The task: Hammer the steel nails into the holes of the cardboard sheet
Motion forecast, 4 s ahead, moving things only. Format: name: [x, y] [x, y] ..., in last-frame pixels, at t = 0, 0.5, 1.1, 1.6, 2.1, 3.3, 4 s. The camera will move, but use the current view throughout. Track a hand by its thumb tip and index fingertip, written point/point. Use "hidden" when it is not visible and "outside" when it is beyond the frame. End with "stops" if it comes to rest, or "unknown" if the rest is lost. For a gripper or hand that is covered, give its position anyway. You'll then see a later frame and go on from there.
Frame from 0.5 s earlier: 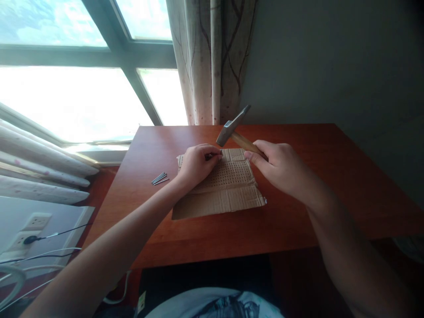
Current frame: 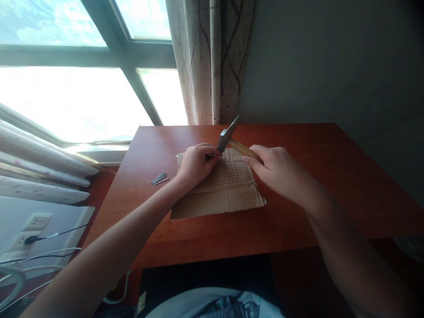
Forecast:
hammer with wooden handle: [248, 152] [248, 152] [248, 153] [252, 141] [247, 146] [247, 146] [246, 153]
left hand: [218, 156]/[222, 157] [218, 157]/[222, 158] [224, 170]/[221, 157] stops
right hand: [244, 158]/[256, 166] [245, 159]/[254, 167] [247, 160]/[256, 169] [249, 149]/[265, 159] [244, 152]/[258, 162] [244, 152]/[256, 162] [243, 158]/[249, 167]

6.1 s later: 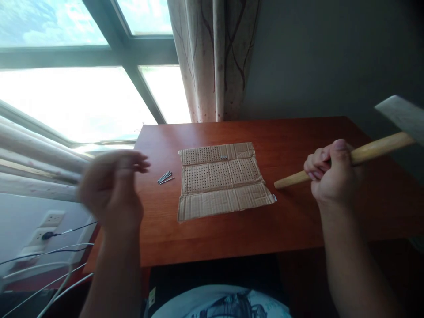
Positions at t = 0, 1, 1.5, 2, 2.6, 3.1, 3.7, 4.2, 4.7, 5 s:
hammer with wooden handle: [361, 155] [359, 152] [355, 153] [354, 153] [354, 153] [344, 151] [265, 142] [258, 142] stops
steel nail: hidden [166, 158] [230, 146] [227, 150] [228, 151] stops
right hand: [335, 139]/[329, 163] [328, 140]/[324, 163] [324, 141]/[320, 165] [324, 141]/[321, 164] [324, 141]/[321, 164] [314, 140]/[312, 162] [258, 149]/[272, 158] [254, 150]/[268, 158] stops

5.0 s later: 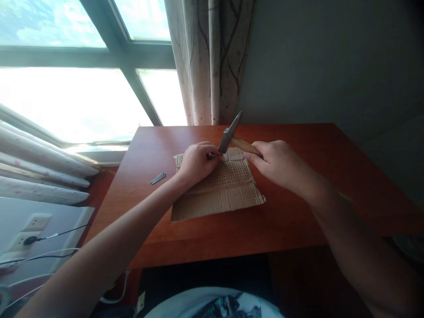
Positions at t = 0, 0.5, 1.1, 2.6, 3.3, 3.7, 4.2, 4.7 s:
hammer with wooden handle: [248, 148] [248, 150] [251, 151] [244, 153] [236, 153] [243, 153] [246, 154] [289, 133]
left hand: [219, 157]/[222, 157] [219, 158]/[221, 158] [218, 176]/[222, 163] [225, 188]/[227, 169] stops
right hand: [246, 154]/[257, 162] [245, 157]/[255, 164] [250, 157]/[260, 165] [242, 159]/[246, 164] [234, 158]/[240, 163] [240, 158]/[246, 163] [244, 159]/[249, 166] [269, 133]/[274, 147]

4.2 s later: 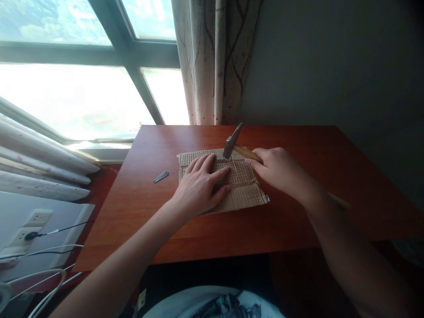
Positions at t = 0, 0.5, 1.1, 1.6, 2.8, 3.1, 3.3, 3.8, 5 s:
hammer with wooden handle: [250, 155] [294, 134] [328, 151] [332, 152] [336, 161] [334, 162] [336, 163] [337, 165] [339, 165]
steel nail: hidden hidden hidden hidden [161, 171] [148, 166] [154, 161] [229, 147] [226, 151]
left hand: [228, 187]/[230, 169] [228, 187]/[230, 169] [163, 174]/[162, 165] [160, 179]/[159, 178] [158, 175]/[157, 176] [154, 171]/[150, 167] [165, 165]/[158, 162] [230, 152]/[229, 152] [225, 153]/[226, 154]
right hand: [248, 159]/[253, 166] [274, 134]/[279, 148] [304, 140]/[303, 160] [309, 140]/[306, 161] [311, 147]/[306, 169] [311, 148]/[307, 170] stops

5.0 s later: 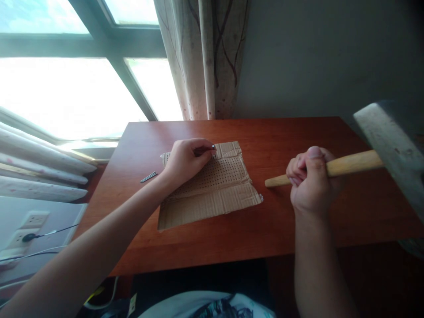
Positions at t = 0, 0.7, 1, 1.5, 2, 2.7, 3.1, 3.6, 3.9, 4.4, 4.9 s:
hammer with wooden handle: [341, 166] [339, 167] [338, 167] [333, 166] [255, 146] [245, 144] [243, 146] [249, 146] [249, 148] [241, 152] [242, 153]
left hand: [213, 152]/[215, 152] [212, 152]/[214, 153] [213, 153]/[215, 154] [213, 154]/[215, 154] [213, 153]/[217, 154] [213, 153]/[216, 154] [213, 154]/[215, 155] [211, 161]/[213, 149] [215, 180]/[220, 173] [222, 189]/[227, 178] [221, 189]/[228, 178]
right hand: [310, 148]/[305, 172] [308, 148]/[304, 171] [309, 148]/[303, 172] [303, 146]/[297, 169] [250, 151]/[260, 164] [240, 149]/[257, 161] [239, 150]/[256, 162] [246, 152]/[262, 164] [245, 154]/[260, 166] [241, 159]/[251, 169] [239, 159]/[247, 168]

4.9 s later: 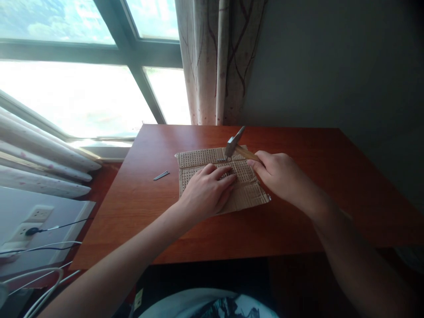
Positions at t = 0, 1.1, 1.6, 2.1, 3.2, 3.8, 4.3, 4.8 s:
hammer with wooden handle: [252, 156] [270, 157] [279, 158] hidden [327, 165] [329, 162] stops
steel nail: hidden hidden hidden hidden [163, 175] [165, 174] [169, 162] [228, 155]
left hand: [232, 188]/[237, 179] [230, 208]/[242, 193] [220, 211]/[238, 195] [225, 218]/[234, 199] [164, 176]/[163, 177] [165, 178]/[161, 182] [173, 167]/[169, 164] [229, 158]/[229, 158]
right hand: [249, 161]/[256, 170] [266, 161]/[273, 173] [275, 162]/[282, 176] unknown

